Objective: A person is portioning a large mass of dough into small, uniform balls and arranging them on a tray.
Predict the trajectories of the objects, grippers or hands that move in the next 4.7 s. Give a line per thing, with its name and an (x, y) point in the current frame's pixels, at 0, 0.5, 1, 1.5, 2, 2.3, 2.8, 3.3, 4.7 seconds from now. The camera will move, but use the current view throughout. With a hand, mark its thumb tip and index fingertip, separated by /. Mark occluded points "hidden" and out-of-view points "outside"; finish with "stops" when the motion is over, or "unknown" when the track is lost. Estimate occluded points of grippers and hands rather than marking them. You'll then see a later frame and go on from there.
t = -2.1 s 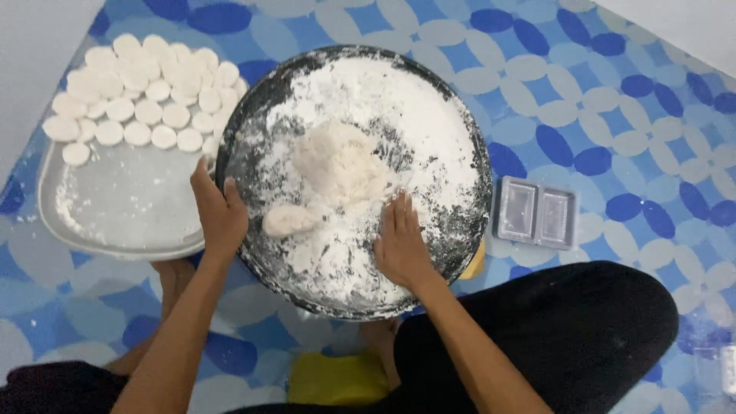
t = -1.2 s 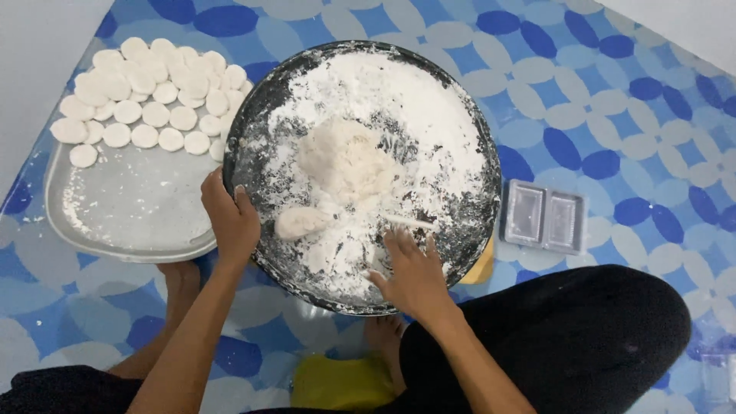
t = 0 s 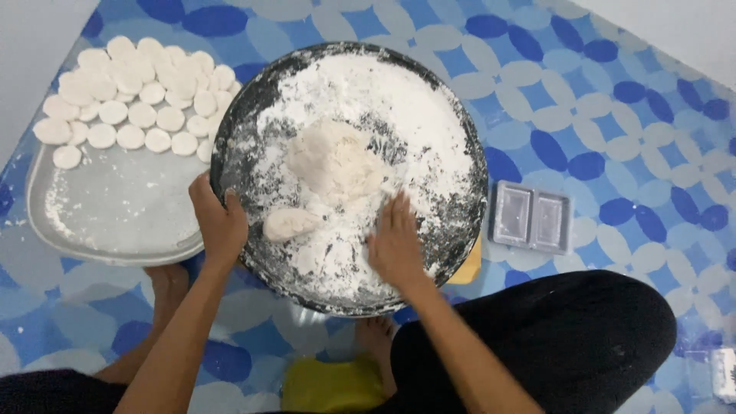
right hand: (370, 229)/(388, 198) (357, 222)/(386, 188) (361, 224)/(391, 193) (353, 217)/(388, 178) (360, 209)/(397, 175) (369, 188)/(403, 155) (365, 200)/(399, 172) (370, 213)/(394, 184) (365, 203)/(398, 175)

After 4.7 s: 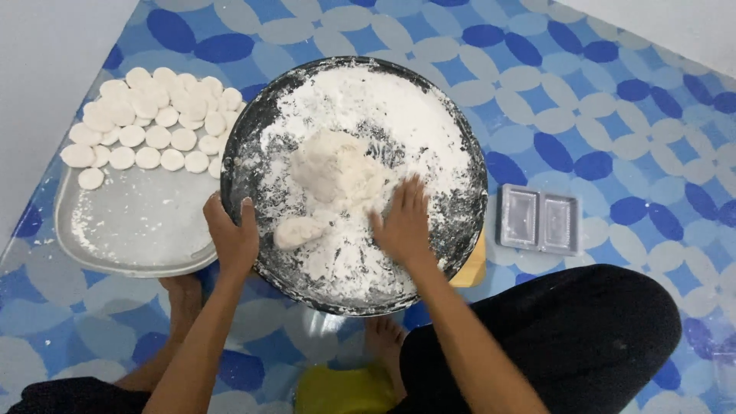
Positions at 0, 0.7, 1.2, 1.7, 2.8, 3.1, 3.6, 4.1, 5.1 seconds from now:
thin rolled strip of white dough: hidden (407, 213) (423, 215) (412, 204) hidden hidden (404, 238) (404, 235) hidden
left hand: (244, 196)/(219, 189) (246, 194)/(221, 185) (245, 196)/(219, 187) (245, 194)/(219, 183) (239, 193)/(219, 179) (241, 190)/(222, 173) stops
right hand: (369, 209)/(401, 181) (404, 238)/(425, 208) (441, 225)/(448, 214) (402, 214)/(406, 204) (385, 209)/(408, 179) (378, 244)/(396, 212) (368, 253)/(384, 221) (371, 254)/(385, 221) (371, 259)/(393, 221)

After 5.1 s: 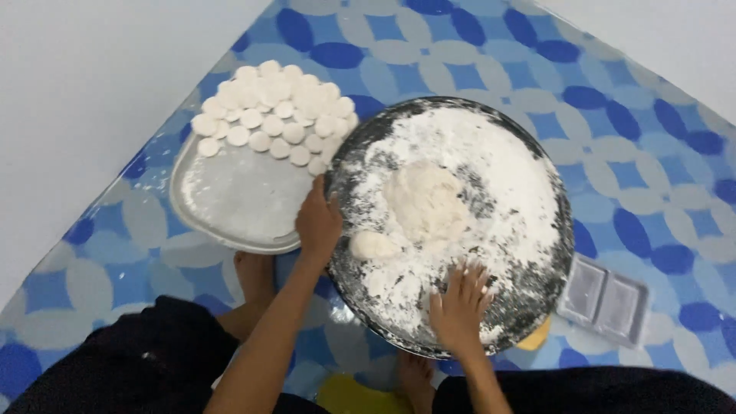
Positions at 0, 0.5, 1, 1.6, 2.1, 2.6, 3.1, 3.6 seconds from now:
thin rolled strip of white dough: hidden hidden hidden hidden (474, 257) (501, 254) hidden hidden
left hand: (334, 202)/(319, 177) (333, 204)/(321, 190) (333, 217)/(320, 193) stops
right hand: (433, 294)/(463, 263) (451, 272)/(484, 249) (468, 255)/(492, 232) (462, 238)/(478, 212) (485, 274)/(497, 258) (514, 254)/(518, 244) (454, 287)/(480, 257) (446, 267)/(485, 248)

